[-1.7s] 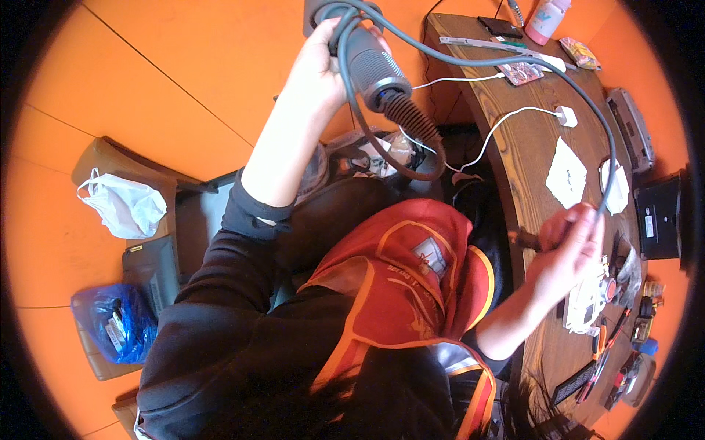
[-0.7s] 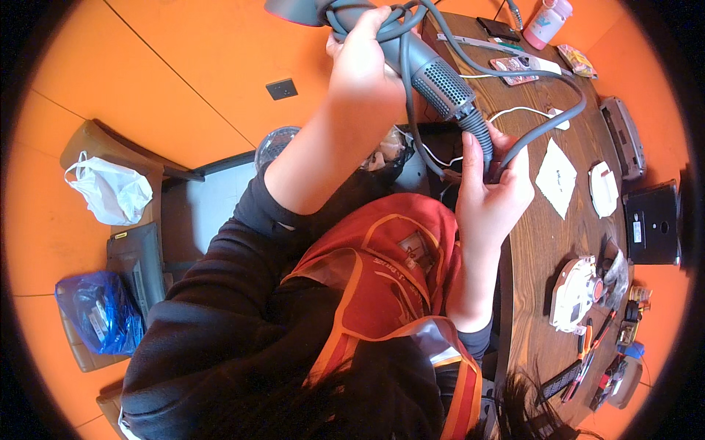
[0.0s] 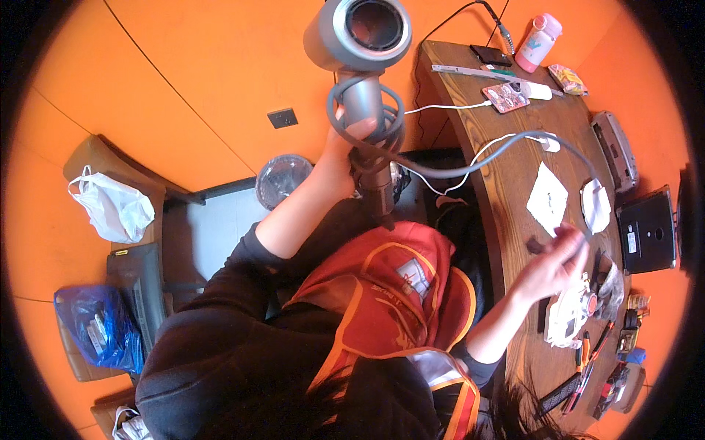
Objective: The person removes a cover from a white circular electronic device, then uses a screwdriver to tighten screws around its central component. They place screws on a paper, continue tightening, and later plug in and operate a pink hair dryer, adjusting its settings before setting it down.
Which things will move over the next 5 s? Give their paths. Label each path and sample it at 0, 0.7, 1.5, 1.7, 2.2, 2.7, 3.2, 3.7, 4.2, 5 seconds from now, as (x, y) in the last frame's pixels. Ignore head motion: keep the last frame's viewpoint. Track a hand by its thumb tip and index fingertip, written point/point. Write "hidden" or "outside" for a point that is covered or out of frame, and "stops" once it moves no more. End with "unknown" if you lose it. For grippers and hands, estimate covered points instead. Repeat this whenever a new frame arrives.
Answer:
pink and grey hair dryer: (360, 77) (385, 89) (367, 173) (256, 94) (347, 91) (486, 164) (464, 188) (587, 269) (521, 243) (481, 226)
grey power plug with cord: (538, 245) (501, 217) (668, 255) (652, 277) (446, 81) (440, 124) (433, 165) (253, 127) (287, 129) (283, 125)
left hand: (369, 123)/(372, 108) (360, 152)/(405, 135) (316, 176)/(337, 137) (260, 137)/(262, 103) (347, 157)/(365, 109) (441, 210)/(433, 150) (420, 174)/(416, 198) (261, 130)/(266, 134) (293, 135)/(293, 143) (290, 132)/(287, 141)
right hand: (575, 235)/(563, 228) (577, 246)/(543, 212) (669, 257)/(672, 245) (663, 260)/(667, 255) (445, 123)/(449, 117) (435, 192)/(442, 165) (443, 224)/(418, 193) (469, 243)/(460, 219) (460, 257)/(453, 242) (455, 249)/(445, 242)

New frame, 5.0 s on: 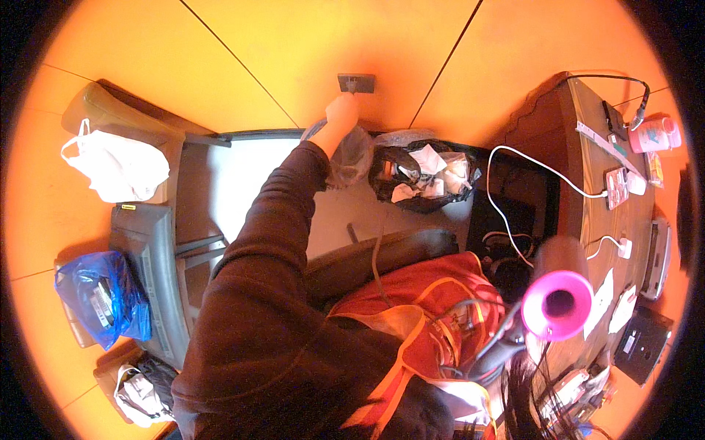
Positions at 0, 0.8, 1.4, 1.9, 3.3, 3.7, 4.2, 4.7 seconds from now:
pink and grey hair dryer: (542, 313) (533, 295) (576, 246) (587, 293) (575, 311) (567, 281) (585, 298) (596, 318)
grey power plug with cord: (351, 88) (349, 85) (365, 90) stops
left hand: (357, 97)/(350, 105) (352, 103)/(346, 103) (516, 297)/(531, 242) (523, 335)/(552, 280) (514, 339)/(547, 295) (506, 321)/(535, 269) (509, 317)/(542, 263) (534, 357)/(568, 311)
right hand: (513, 327)/(505, 307) (527, 316)/(512, 296) (583, 268)/(553, 232) (577, 312)/(570, 287) (571, 324)/(566, 306) (526, 395)/(573, 330) (535, 397)/(592, 333) (553, 354)/(577, 320)

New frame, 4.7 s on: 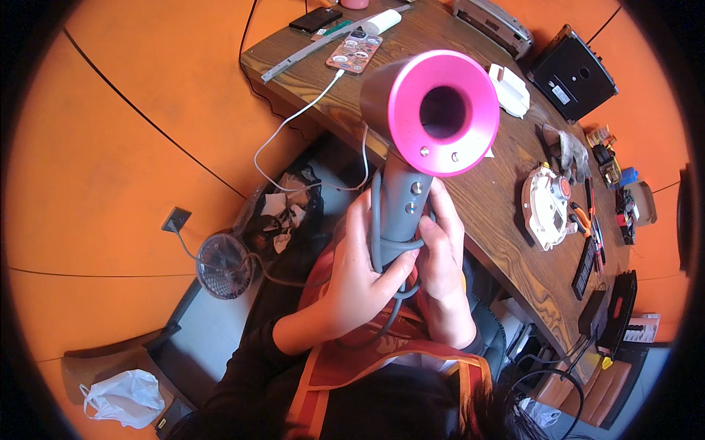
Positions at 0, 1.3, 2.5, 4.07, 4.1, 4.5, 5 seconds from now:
pink and grey hair dryer: (421, 148) (439, 159) (436, 185) (391, 177) (390, 177) (391, 184) (395, 187)
left hand: (408, 250)/(377, 187) (416, 259)/(394, 192) (358, 49)/(389, 17) (320, 89)/(363, 84) (319, 89)/(363, 84) (314, 89)/(366, 80) (318, 85)/(378, 82)
right hand: (417, 227)/(410, 176) (456, 215)/(443, 170) (459, 203)/(400, 201) (398, 221)/(386, 180) (396, 222)/(385, 182) (395, 230)/(386, 191) (396, 233)/(387, 199)

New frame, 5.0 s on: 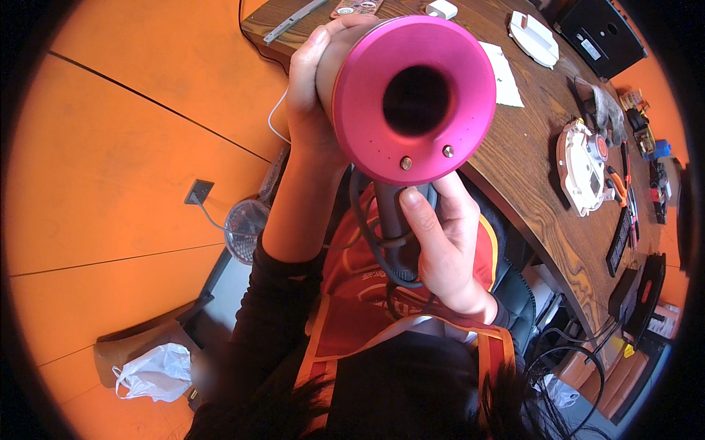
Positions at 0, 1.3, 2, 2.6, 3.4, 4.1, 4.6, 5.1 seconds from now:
pink and grey hair dryer: (407, 134) (418, 150) (405, 153) (412, 139) (402, 128) (412, 126) (619, 242) (614, 256)
left hand: (306, 31)/(377, 21) (330, 57)/(384, 34) (320, 51)/(375, 39) (330, 50)/(370, 45) (318, 38)/(361, 29) (327, 41)/(369, 33) (420, 162)/(427, 69) (420, 162)/(437, 92)
right hand: (409, 188)/(398, 149) (439, 210)/(406, 147) (393, 226)/(403, 138) (413, 195)/(408, 144) (411, 191)/(399, 135) (397, 211)/(422, 150) (600, 268)/(558, 287) (589, 272)/(553, 299)

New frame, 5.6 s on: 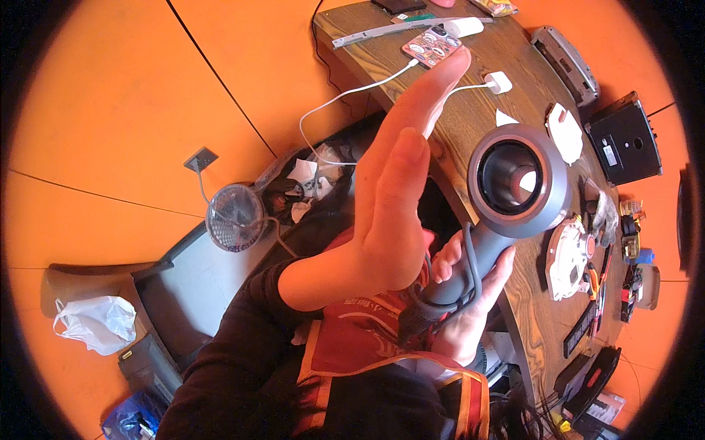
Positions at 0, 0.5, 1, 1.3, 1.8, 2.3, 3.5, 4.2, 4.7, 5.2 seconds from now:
pink and grey hair dryer: (501, 214) (513, 223) (522, 228) (595, 353) (586, 349) (510, 208) (472, 179) (485, 187) (499, 155) (519, 170)
left hand: (409, 134)/(451, 56) (477, 121)/(452, 43) (459, 106)/(444, 40) (441, 104)/(431, 47) (427, 105)/(427, 49) (522, 257)/(502, 88) (406, 89)/(481, 96) (415, 96)/(489, 115) (462, 296)/(459, 237) (457, 302)/(464, 249)
right hand: (520, 249)/(462, 233) (488, 275)/(496, 232) (498, 296)/(483, 257) (569, 344)/(515, 358) (555, 353)/(510, 356) (521, 249)/(462, 233) (472, 227)/(457, 194) (487, 232)/(460, 204) (508, 190)/(474, 169) (515, 223)/(494, 178)

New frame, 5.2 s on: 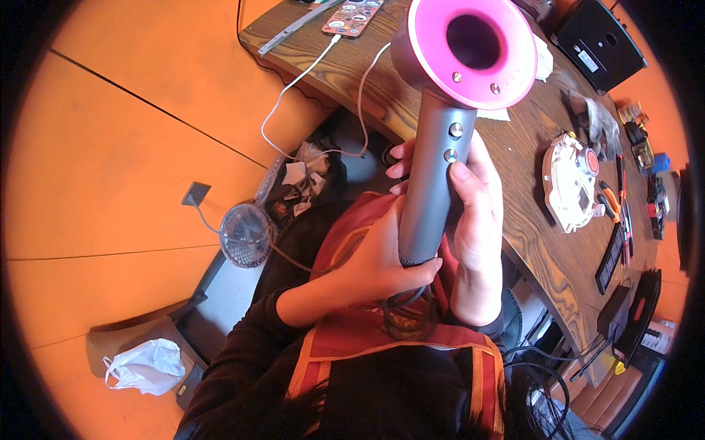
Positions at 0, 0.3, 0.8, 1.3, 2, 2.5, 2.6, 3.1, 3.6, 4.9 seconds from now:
pink and grey hair dryer: (453, 99) (452, 102) (459, 102) (463, 107) (476, 123) (477, 118) (476, 115) (476, 123) (476, 127) (482, 131)
left hand: (437, 262)/(432, 202) (440, 263)/(432, 199) (440, 259)/(429, 196) (440, 261)/(439, 204) (442, 270)/(439, 218) (447, 269)/(444, 213) (446, 269)/(446, 215) (448, 272)/(446, 231) (446, 269)/(445, 230) (450, 269)/(453, 210)
right hand: (454, 157)/(427, 117) (453, 165)/(424, 128) (441, 164)/(428, 123) (457, 177)/(439, 120) (455, 157)/(446, 132) (456, 173)/(445, 127) (444, 184)/(445, 124) (465, 166)/(448, 134) (457, 172)/(449, 133) (464, 180)/(451, 137)

